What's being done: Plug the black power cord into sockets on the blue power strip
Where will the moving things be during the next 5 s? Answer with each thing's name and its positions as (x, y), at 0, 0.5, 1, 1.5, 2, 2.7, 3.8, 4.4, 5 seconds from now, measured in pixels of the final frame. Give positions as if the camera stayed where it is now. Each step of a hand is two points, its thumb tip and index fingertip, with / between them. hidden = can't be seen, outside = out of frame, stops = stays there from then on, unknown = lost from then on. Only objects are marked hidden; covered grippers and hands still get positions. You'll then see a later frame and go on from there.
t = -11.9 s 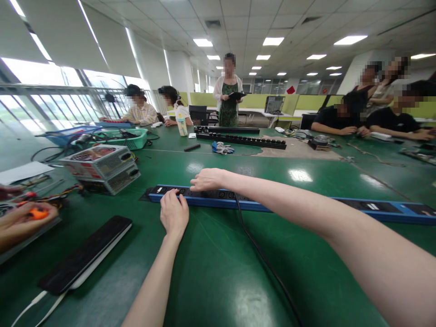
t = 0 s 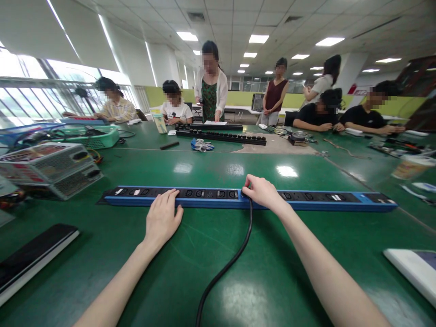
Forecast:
black power cord: (235, 258) (230, 261) (232, 261) (231, 261) (231, 259) (235, 255) (276, 258) (270, 262) (269, 261)
left hand: (181, 206)/(181, 191) (181, 206)/(181, 192) (181, 206)/(180, 192) (182, 206)/(181, 192) (213, 202)/(218, 188) (230, 194)/(233, 189) stops
right hand: (245, 189)/(248, 188) (243, 189)/(243, 189) (243, 189)/(243, 189) (243, 190)/(243, 189) (243, 191)/(243, 189) (242, 189)/(243, 188) (282, 187)/(285, 188) (276, 191)/(278, 191) (277, 191)/(277, 191)

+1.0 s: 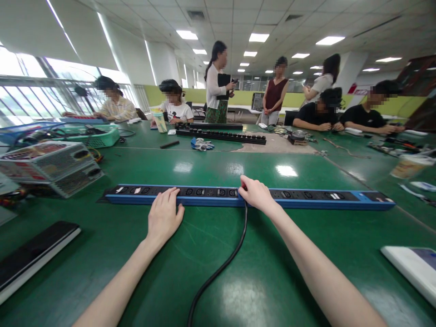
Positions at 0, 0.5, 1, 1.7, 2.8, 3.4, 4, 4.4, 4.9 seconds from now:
black power cord: (231, 259) (230, 258) (230, 256) (234, 253) (274, 255) (269, 260) stops
left hand: (181, 205)/(180, 191) (182, 205)/(181, 190) (213, 200)/(217, 187) (230, 193)/(232, 188) stops
right hand: (242, 188)/(242, 188) (242, 189)/(243, 188) (243, 189)/(242, 188) (242, 188)/(242, 187) (281, 186)/(284, 187) (275, 189)/(277, 190) stops

